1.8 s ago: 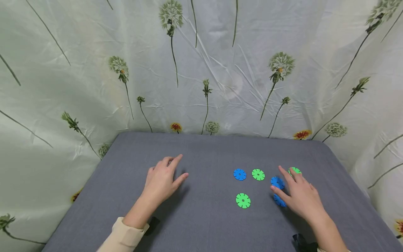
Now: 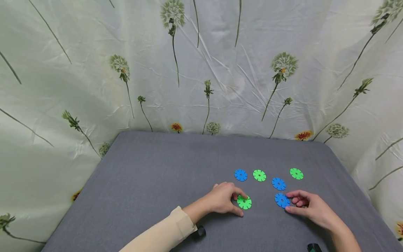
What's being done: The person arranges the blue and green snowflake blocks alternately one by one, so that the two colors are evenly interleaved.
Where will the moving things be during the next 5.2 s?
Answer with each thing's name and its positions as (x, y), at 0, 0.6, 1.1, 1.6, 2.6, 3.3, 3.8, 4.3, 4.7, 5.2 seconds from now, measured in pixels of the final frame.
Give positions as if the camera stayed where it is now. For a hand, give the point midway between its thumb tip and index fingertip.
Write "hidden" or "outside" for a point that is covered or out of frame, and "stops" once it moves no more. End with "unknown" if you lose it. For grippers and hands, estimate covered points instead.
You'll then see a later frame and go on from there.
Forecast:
green snowflake block: (244, 202) (244, 201) (244, 202) (242, 204) (240, 204) (234, 198) (194, 165) (179, 159) stops
left hand: (244, 210) (246, 206) (246, 206) (243, 209) (243, 210) (236, 203) (196, 168) (180, 161) stops

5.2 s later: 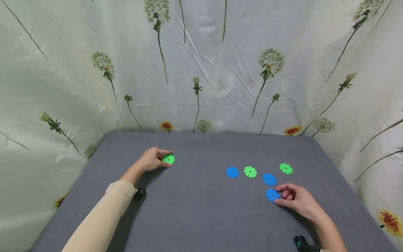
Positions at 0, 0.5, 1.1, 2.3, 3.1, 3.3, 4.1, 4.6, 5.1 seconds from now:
blue snowflake block: (273, 195) (272, 195) (273, 196) (272, 196) (270, 197) (271, 197) (267, 191) (247, 172) (222, 160)
right hand: (275, 198) (273, 198) (273, 197) (270, 197) (268, 199) (267, 199) (263, 194) (244, 175) (219, 163)

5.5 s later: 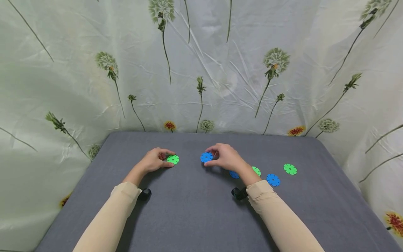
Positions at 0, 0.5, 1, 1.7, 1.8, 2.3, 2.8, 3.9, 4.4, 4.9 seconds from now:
blue snowflake block: (207, 158) (194, 160) (188, 160) stops
left hand: (172, 161) (172, 161) (172, 160) (172, 161) (172, 160) (172, 160) (172, 161) (176, 158) (183, 159) (185, 160)
right hand: (203, 160) (190, 162) (183, 162) (182, 161) (182, 160) (182, 160) (182, 160) (192, 159) (216, 158) (240, 164)

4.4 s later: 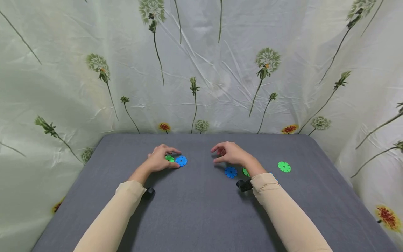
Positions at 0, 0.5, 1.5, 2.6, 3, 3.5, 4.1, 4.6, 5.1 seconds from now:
green snowflake block: (247, 172) (247, 172) (249, 170) (250, 169) (250, 169) (250, 168) (250, 168) (243, 161) (225, 157)
right hand: (211, 158) (235, 164) (247, 172) (247, 171) (247, 171) (247, 172) (246, 170) (239, 163) (222, 160)

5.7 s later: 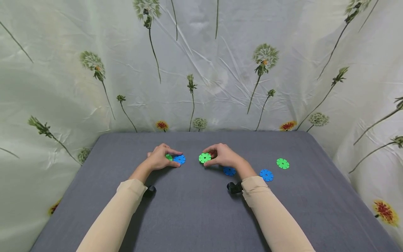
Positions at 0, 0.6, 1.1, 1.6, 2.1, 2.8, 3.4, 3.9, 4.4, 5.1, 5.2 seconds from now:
green snowflake block: (205, 158) (195, 160) stops
right hand: (201, 160) (191, 161) (188, 161) (188, 161) (188, 162) (188, 162) (188, 162) (196, 159) (212, 160) (225, 170) (226, 171)

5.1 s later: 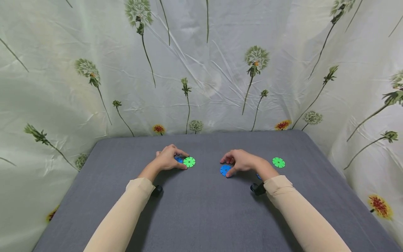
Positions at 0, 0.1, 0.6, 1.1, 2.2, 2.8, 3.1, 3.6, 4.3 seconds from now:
blue snowflake block: (226, 170) (226, 170) (226, 170) (227, 170) (229, 168) (230, 169) (228, 169) (224, 166) (211, 162)
right hand: (222, 171) (222, 171) (223, 173) (223, 173) (225, 172) (226, 172) (226, 172) (221, 168) (208, 163)

